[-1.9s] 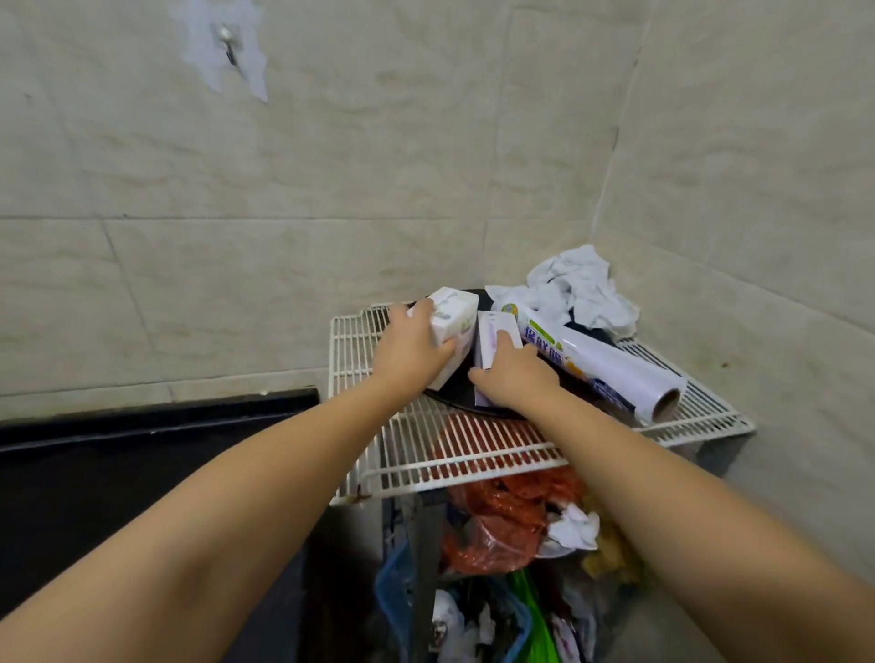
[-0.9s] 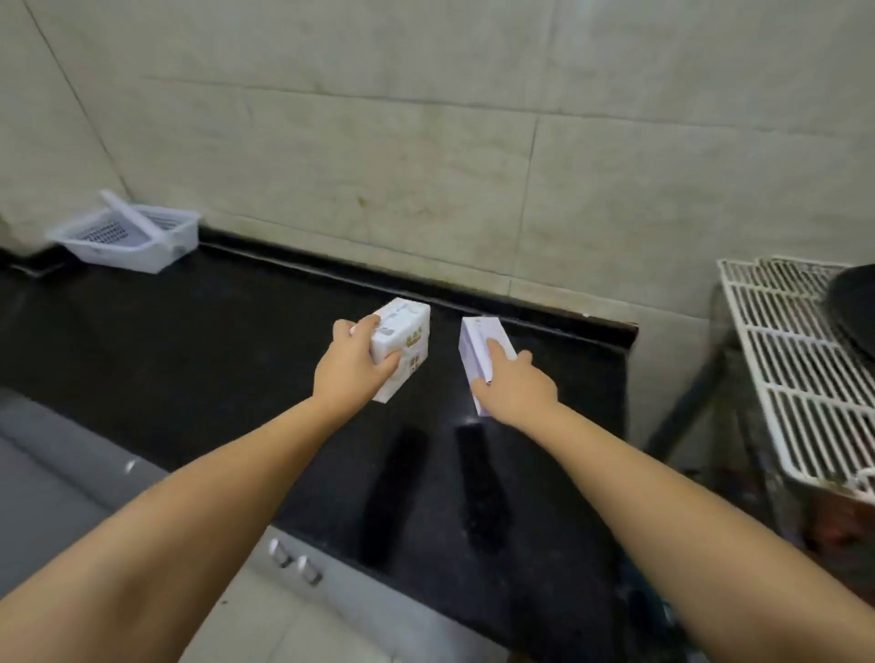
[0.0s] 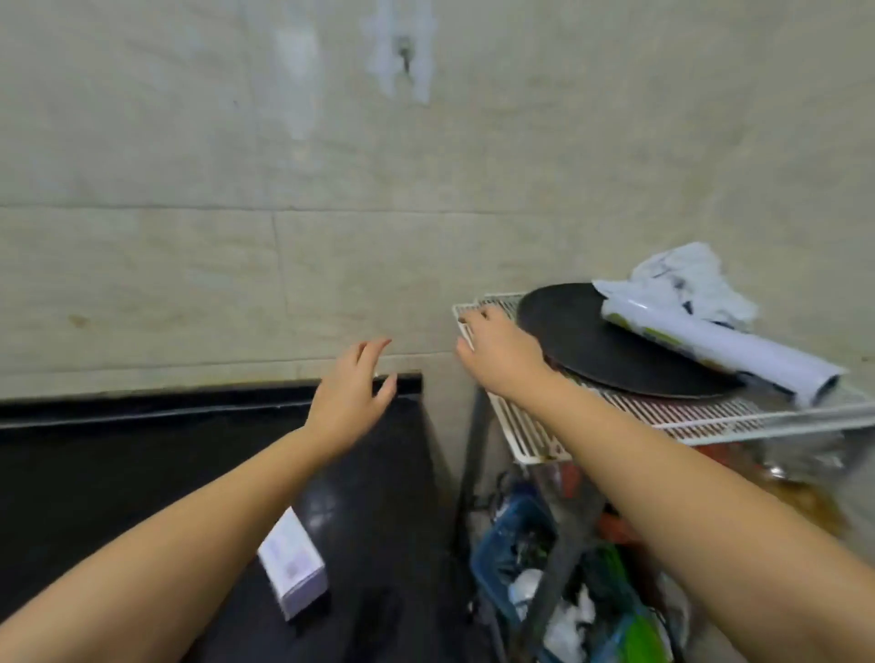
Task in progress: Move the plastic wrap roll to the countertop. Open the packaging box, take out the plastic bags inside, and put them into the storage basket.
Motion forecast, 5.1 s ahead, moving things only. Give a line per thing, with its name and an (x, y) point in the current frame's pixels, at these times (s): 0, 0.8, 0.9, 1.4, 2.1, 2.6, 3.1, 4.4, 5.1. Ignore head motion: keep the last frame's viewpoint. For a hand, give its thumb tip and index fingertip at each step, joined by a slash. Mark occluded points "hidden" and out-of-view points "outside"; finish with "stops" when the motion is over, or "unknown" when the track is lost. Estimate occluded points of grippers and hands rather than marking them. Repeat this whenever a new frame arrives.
purple and white carton: (291, 563) (291, 563) (291, 563) (293, 558) (294, 550) (278, 531) outside outside outside
thick plastic wrap roll: (725, 347) (708, 341) (710, 341) (641, 270) (357, 427) (367, 463) outside outside outside
printed paper sleeve of the plastic wrap: (700, 344) (698, 334) (699, 332) (642, 270) (356, 427) (366, 463) outside outside outside
left hand: (393, 376)/(385, 339) (628, 362)/(620, 361) (628, 360)/(620, 360) (560, 344)/(558, 344) (289, 498)/(260, 492) (287, 516)/(243, 497) outside outside outside
right hand: (461, 334)/(462, 319) (681, 346)/(698, 310) (682, 342)/(697, 323) (602, 268)/(614, 267) (325, 424)/(348, 423) (336, 463)/(359, 457) outside outside outside

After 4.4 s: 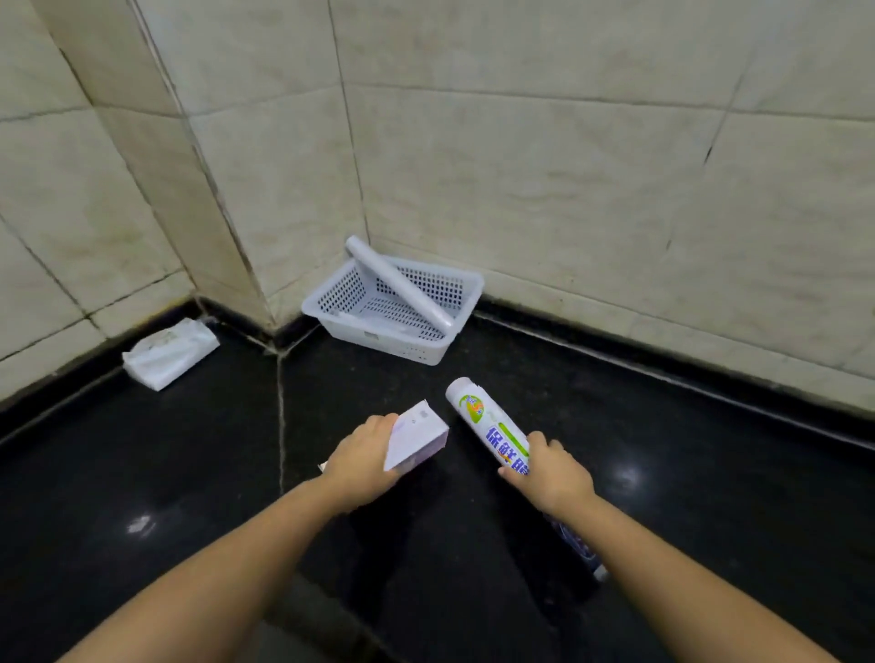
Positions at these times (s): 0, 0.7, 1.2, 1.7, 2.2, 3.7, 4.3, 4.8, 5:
purple and white carton: (409, 440) (399, 411) (386, 381) (402, 354) (401, 328) (395, 302) (402, 318) (388, 346) (373, 387)
thick plastic wrap roll: (520, 465) (526, 482) (536, 491) stops
printed paper sleeve of the plastic wrap: (514, 455) (527, 505) stops
bundle of plastic bags with blue stripe: hidden hidden hidden hidden hidden (458, 310) (459, 324) (439, 363) (434, 381)
left hand: (420, 457)/(401, 426) (424, 425)/(427, 388) (408, 407)/(422, 364) (419, 380)/(435, 332) (423, 357)/(439, 307) (419, 334)/(427, 279) (423, 343)/(434, 296) (402, 368)/(419, 326) (386, 404)/(395, 367)
right hand: (499, 466)/(530, 446) (471, 424)/(516, 400) (425, 388)/(441, 366) (443, 354)/(452, 338) (460, 340)/(441, 322) (462, 307)/(461, 293) (452, 321)/(450, 330) (437, 367)/(438, 347) (471, 371)/(462, 374)

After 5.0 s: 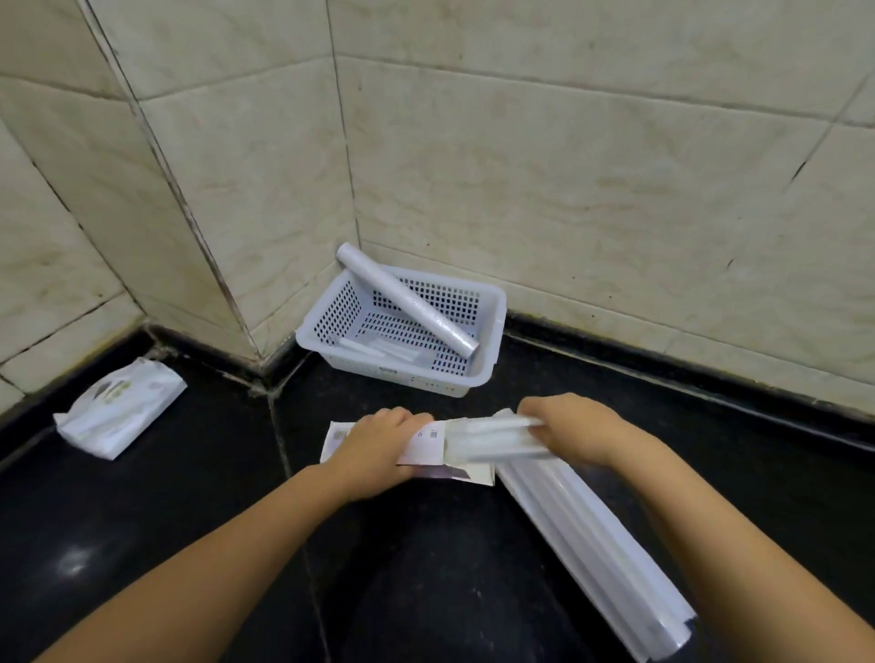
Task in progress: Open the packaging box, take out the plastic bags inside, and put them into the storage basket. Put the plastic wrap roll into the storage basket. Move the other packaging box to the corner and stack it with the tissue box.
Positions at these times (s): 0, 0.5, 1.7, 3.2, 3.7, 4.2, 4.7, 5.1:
purple and white carton: (417, 448) (392, 476) stops
thick plastic wrap roll: (593, 536) (593, 536) (573, 526) (389, 291) (390, 305) stops
printed paper sleeve of the plastic wrap: (577, 554) (577, 554) (570, 561) (500, 469) stops
bundle of plastic bags with blue stripe: (495, 439) (431, 325) (383, 344) stops
left hand: (431, 465)/(433, 416) (392, 375)/(386, 342) (508, 505)/(524, 487) (398, 370)/(382, 371) (399, 370)/(385, 368) (535, 353)/(526, 350) outside outside
right hand: (542, 427)/(531, 430) (468, 330)/(455, 318) (549, 489)/(553, 460) (389, 307)/(394, 276) (399, 325)/(403, 289) (611, 365)/(625, 340) outside outside

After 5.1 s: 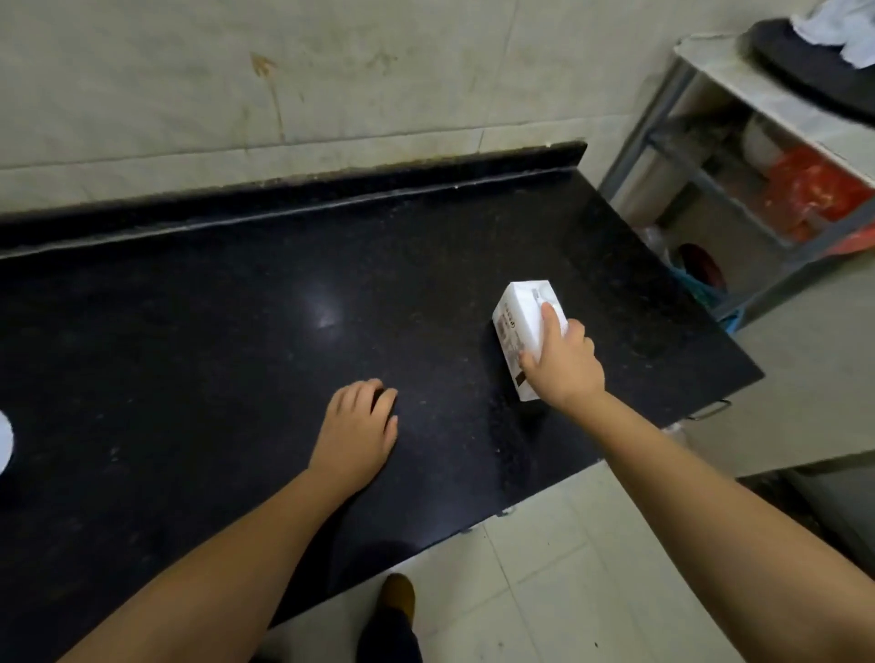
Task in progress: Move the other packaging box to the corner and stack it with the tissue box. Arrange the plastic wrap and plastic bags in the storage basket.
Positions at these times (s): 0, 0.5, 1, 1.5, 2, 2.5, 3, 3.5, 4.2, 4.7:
white rectangular tissue pack: (526, 328) (295, 297) outside outside outside outside outside outside outside outside
left hand: (388, 429)/(385, 403) (265, 430)/(260, 396) unknown
right hand: (524, 351)/(549, 304) (317, 290)/(328, 281) outside unknown

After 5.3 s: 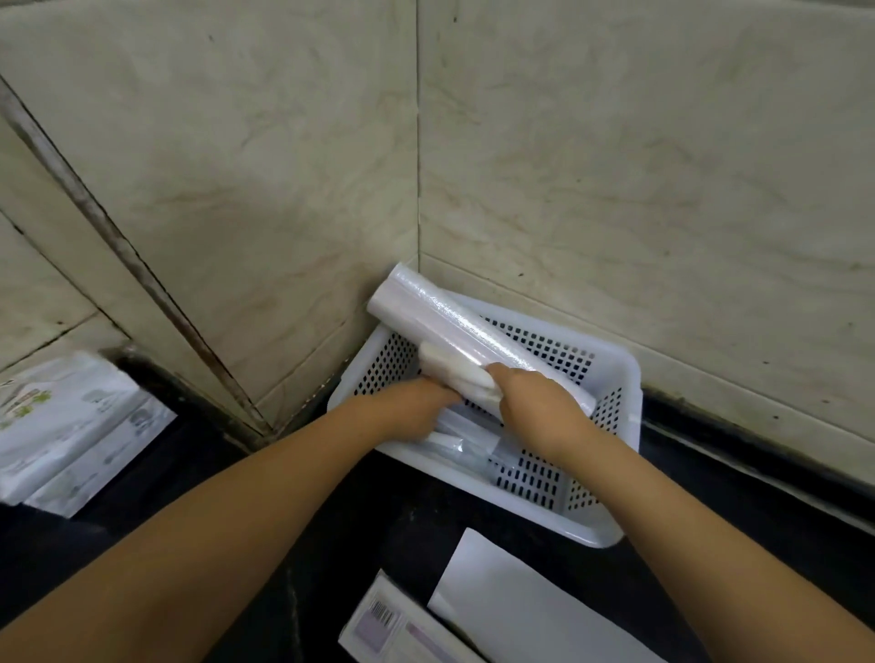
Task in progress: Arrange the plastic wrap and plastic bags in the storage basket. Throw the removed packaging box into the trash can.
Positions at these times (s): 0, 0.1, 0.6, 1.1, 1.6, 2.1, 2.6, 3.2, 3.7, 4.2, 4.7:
purple and white carton: (403, 633) (403, 633) (403, 633) (403, 633) (403, 633) (403, 633) (403, 633) outside outside hidden hidden
thick plastic wrap roll: (462, 349) (462, 349) (462, 349) (462, 349) (472, 359) (506, 266) (484, 330) (491, 353) (491, 353) hidden hidden
printed paper sleeve of the plastic wrap: (526, 608) (526, 608) (526, 608) (526, 608) (526, 608) (526, 608) (526, 608) outside outside hidden hidden
bundle of plastic bags with blue stripe: (462, 373) (458, 378) (430, 387) (461, 443) (458, 436) (459, 428) (459, 428) (459, 428) (459, 428) hidden hidden
thin plastic wrap roll: (495, 339) (495, 339) (495, 339) (495, 339) (495, 339) (488, 352) (474, 368) (471, 378) (471, 378) hidden hidden
left hand: (444, 421)/(459, 409) (443, 436)/(458, 423) (446, 456)/(430, 440) (431, 431)/(444, 416) (428, 419)/(451, 387) (478, 356)/(484, 318) (460, 391)/(465, 348) outside outside unknown
right hand: (512, 398)/(482, 359) (517, 407)/(481, 363) (472, 424)/(450, 397) (476, 446)/(450, 438) (490, 389)/(497, 350) (531, 321)/(538, 280) (521, 353)/(518, 317) outside/(622, 613) outside unknown

